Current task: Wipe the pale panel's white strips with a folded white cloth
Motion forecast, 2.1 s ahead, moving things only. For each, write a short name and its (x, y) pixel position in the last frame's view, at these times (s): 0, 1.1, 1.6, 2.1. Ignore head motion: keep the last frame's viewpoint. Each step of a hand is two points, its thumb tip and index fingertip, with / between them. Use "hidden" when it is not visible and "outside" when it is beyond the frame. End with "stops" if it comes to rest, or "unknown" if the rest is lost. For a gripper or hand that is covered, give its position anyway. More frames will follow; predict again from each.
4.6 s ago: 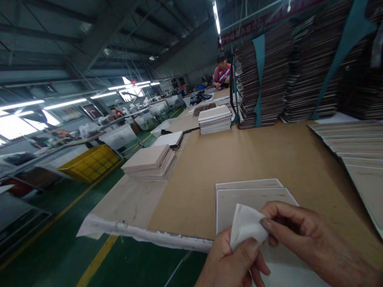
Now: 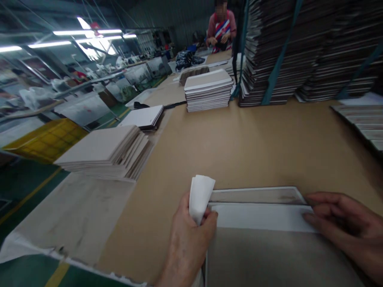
single white strip: (262, 218) (253, 214) (256, 214) (263, 219)
right hand: (308, 211)/(311, 201) (310, 210)/(308, 206) (315, 215)/(309, 223) (329, 238)/(311, 229)

